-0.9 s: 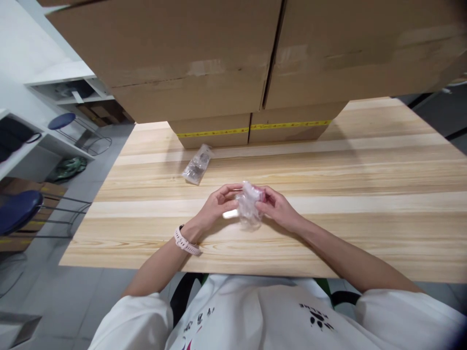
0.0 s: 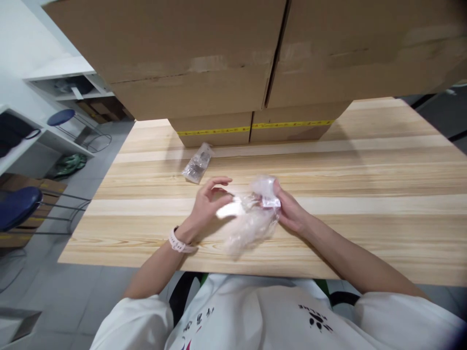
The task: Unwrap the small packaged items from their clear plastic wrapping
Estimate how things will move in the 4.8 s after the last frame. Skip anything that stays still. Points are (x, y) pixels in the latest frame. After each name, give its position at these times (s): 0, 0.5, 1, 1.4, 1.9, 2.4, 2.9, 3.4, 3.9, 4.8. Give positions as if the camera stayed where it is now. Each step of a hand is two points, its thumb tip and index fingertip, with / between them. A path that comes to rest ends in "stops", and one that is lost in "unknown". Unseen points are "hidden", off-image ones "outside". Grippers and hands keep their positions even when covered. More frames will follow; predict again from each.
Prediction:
clear plastic wrapping sheet: (254, 216) (250, 213) (256, 204) (251, 201) (258, 194) (261, 199) (262, 206) (269, 204) (282, 205) (282, 204)
small white and pink packets: (270, 202) (257, 208) (246, 198) (244, 200) (253, 204) (252, 208) (240, 213) (248, 216) (254, 216) (245, 214)
left hand: (235, 199)/(230, 184) (220, 180)/(215, 189) (210, 177)/(199, 174) (228, 193)/(223, 186) (249, 210)/(261, 196) (250, 213)/(259, 204) (251, 223)/(249, 211) (251, 225)/(254, 215) (254, 227)/(251, 223) (233, 212)/(235, 200)
right hand: (271, 178)/(257, 187) (257, 211)/(248, 206) (307, 170)/(306, 165) (250, 209)/(246, 192) (289, 174)/(292, 169) (277, 187)/(271, 185) (265, 196)/(256, 189) (281, 183)/(281, 187) (303, 172)/(301, 173) (273, 274)/(250, 266)

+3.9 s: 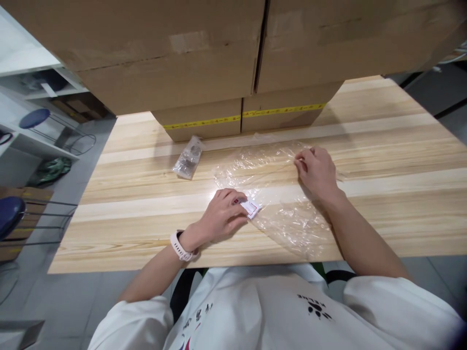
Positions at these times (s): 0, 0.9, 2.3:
clear plastic wrapping sheet: (277, 194) (277, 193) (268, 194)
small white and pink packets: (250, 208) (241, 207) (232, 204)
left hand: (250, 219)/(247, 215) (229, 206)/(230, 194) (226, 205)/(233, 183)
right hand: (297, 160)/(294, 161) (271, 265)/(248, 258) (237, 213)/(237, 200)

